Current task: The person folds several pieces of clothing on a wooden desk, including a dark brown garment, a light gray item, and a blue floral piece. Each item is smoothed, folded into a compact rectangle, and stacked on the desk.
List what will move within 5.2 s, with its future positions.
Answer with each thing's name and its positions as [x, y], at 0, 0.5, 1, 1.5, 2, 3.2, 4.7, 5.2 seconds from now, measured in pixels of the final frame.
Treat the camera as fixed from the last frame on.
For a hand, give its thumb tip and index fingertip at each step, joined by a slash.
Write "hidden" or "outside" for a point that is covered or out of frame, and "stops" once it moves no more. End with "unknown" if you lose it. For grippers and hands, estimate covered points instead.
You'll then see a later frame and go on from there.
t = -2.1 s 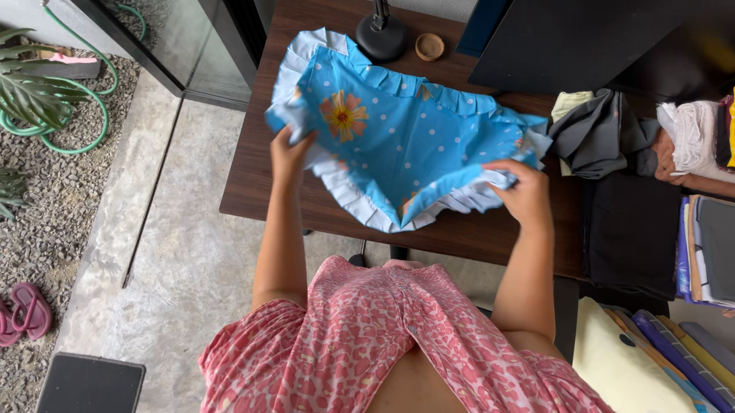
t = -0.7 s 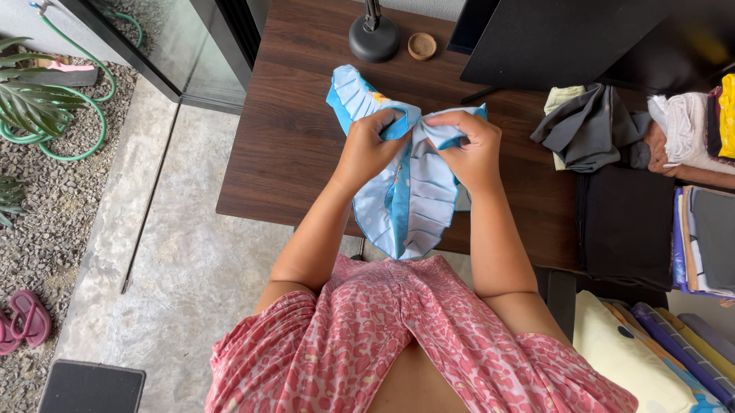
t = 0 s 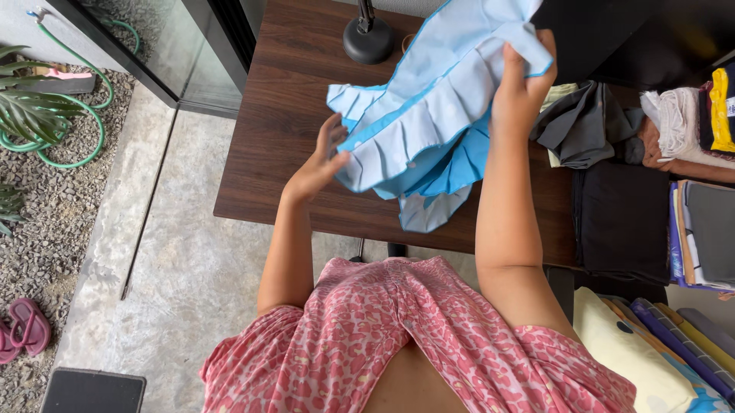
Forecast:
blue floral ruffled pillowcase: [436, 126] [480, 117] [468, 143] [441, 107] [406, 158] [381, 147] [405, 208] [418, 172]
left hand: [355, 161]/[339, 110] [383, 157]/[405, 135] [348, 97]/[351, 105] [311, 8]/outside [314, 174]/[310, 147] [334, 141]/[321, 143] [383, 110]/[390, 94] [391, 148]/[395, 146]
right hand: [511, 45]/[510, 43] [586, 57]/[589, 45] [586, 89]/[598, 80] [584, 35]/[606, 23] [506, 199]/[514, 175] [431, 159]/[454, 144] [464, 172]/[464, 159] [443, 120]/[452, 117]

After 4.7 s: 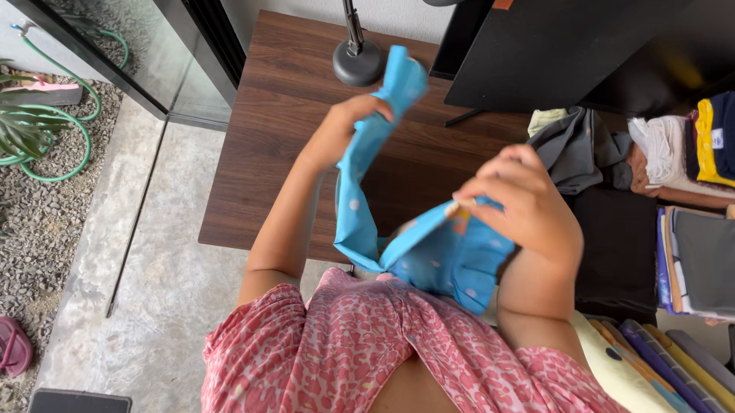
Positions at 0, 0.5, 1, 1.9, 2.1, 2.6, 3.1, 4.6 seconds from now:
blue floral ruffled pillowcase: [402, 241] [416, 206] [442, 163] [395, 91] [376, 117] [367, 194] [357, 165] [346, 165]
left hand: [377, 136]/[384, 120] [386, 182]/[390, 180] [371, 184]/[366, 165] [310, 75]/[299, 51] [304, 178]/[311, 164] [314, 207]/[310, 190] [316, 178]/[315, 171] [295, 191]/[297, 200]
right hand: [463, 206]/[464, 194] [440, 151]/[450, 149] [478, 117]/[489, 112] [469, 77]/[473, 74] [441, 176]/[442, 167] [416, 207]/[417, 199] [386, 134]/[386, 130] [403, 106]/[386, 110]

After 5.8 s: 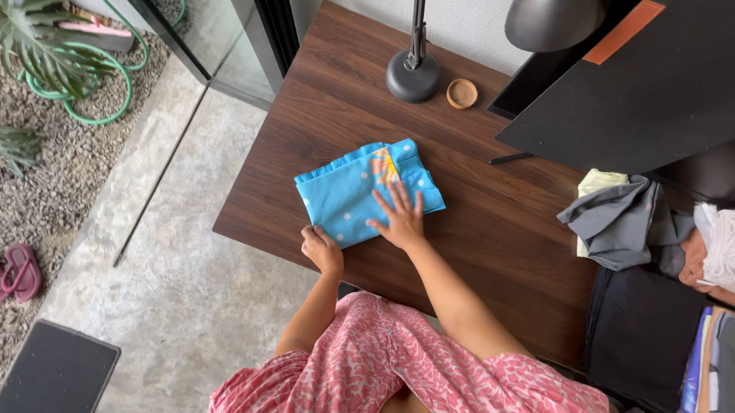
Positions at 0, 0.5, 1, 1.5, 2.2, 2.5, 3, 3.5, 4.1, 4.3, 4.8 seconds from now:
blue floral ruffled pillowcase: [367, 193] [410, 197] [484, 271] [708, 411] outside outside outside outside stops
gray garment: [620, 220] [620, 220] [620, 220] [620, 220] [620, 220] [620, 220] [620, 220] [620, 220] [620, 220] [656, 223] outside
left hand: [317, 225]/[316, 225] [405, 237]/[410, 239] [501, 294]/[513, 293] outside outside outside outside outside [626, 283]/[631, 260] [637, 279]/[641, 262] outside
right hand: [371, 219]/[379, 188] [420, 244]/[418, 240] [548, 325]/[551, 305] outside outside outside outside outside outside outside outside

